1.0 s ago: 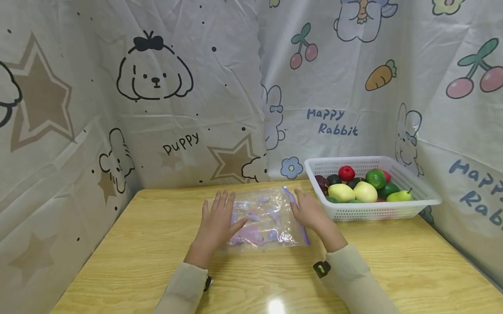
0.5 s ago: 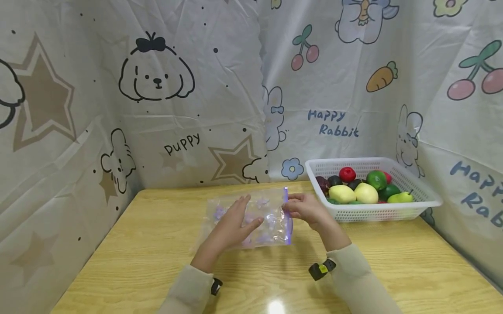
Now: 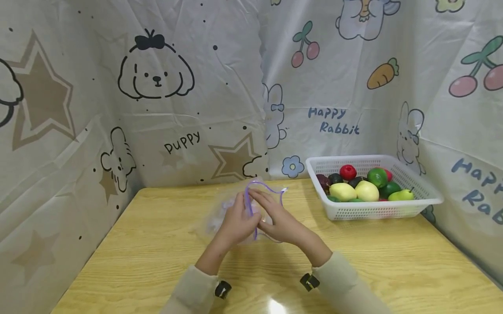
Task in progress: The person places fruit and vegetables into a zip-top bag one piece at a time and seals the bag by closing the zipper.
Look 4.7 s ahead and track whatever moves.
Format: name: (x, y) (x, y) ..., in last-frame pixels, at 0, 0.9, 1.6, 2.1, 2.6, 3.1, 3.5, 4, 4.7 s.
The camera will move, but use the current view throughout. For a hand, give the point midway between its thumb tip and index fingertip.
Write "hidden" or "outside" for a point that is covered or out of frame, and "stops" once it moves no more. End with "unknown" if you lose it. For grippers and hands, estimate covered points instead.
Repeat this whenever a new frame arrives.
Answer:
clear zip-top bag with purple zipper: (240, 212) (268, 200) (243, 191) (255, 189) (250, 182) (249, 180) (246, 178) (243, 180) (241, 179)
pale yellow pear: (342, 192) (342, 192) (342, 192) (342, 192) (342, 192) (337, 192) (330, 165) (266, 169) (227, 202)
left hand: (251, 200) (241, 201) (230, 183) (248, 182) (240, 176) (239, 174) (238, 170) (241, 171) (231, 166)
right hand: (247, 204) (248, 209) (263, 192) (278, 181) (325, 187) (330, 192) (318, 163) (261, 169) (260, 181)

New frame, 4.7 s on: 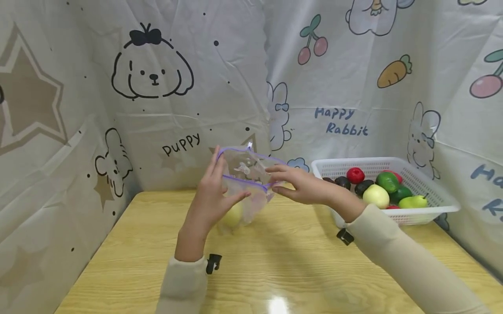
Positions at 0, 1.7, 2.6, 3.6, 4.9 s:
pale yellow pear: (231, 215) (222, 216) (223, 215) (222, 214) (219, 223)
pale yellow pear: (376, 197) (369, 197) (342, 175) (241, 206) (238, 208)
left hand: (234, 173) (237, 190) (237, 190) (231, 186) (219, 169)
right hand: (265, 188) (359, 193) (329, 168) (262, 177) unknown

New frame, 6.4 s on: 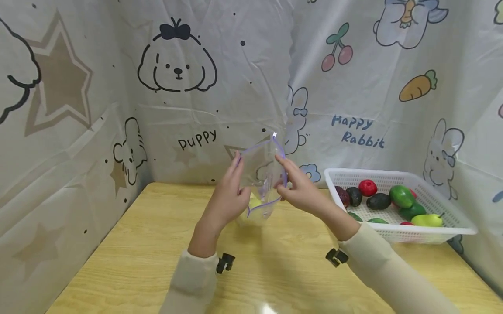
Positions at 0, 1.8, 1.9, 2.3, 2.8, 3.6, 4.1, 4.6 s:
clear zip-top bag with purple zipper: (261, 185) hidden hidden (267, 191) (259, 201) stops
pale yellow pear: (251, 215) hidden hidden (265, 231) (250, 233) stops
pale yellow pear: (255, 205) hidden hidden (260, 213) (254, 220) (256, 221) (251, 216) (253, 218)

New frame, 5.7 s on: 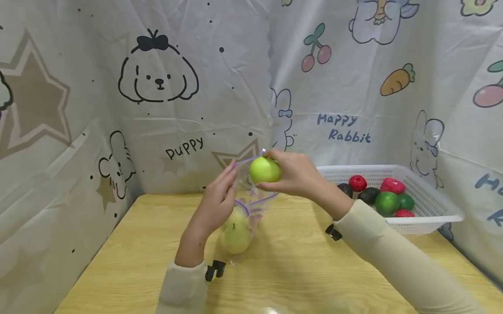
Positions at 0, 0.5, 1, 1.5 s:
green pear with stem: (265, 170) (247, 192) stops
left hand: (231, 174) (223, 173) stops

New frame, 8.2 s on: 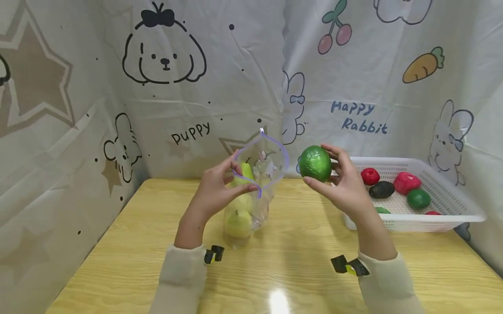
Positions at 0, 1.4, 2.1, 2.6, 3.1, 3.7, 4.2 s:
green pear with stem: (245, 175) (249, 179) (251, 179) (252, 179) (257, 180) (252, 177) (252, 177)
large glossy green lime: (315, 164) (301, 172) (266, 212) (267, 216) (266, 216) (259, 210) (259, 210)
left hand: (242, 183) (251, 186) (254, 187) (241, 177) (241, 178) (235, 163) (234, 162)
right hand: (306, 163) (288, 167) (280, 172) (279, 195) (284, 183) (338, 188) (341, 192)

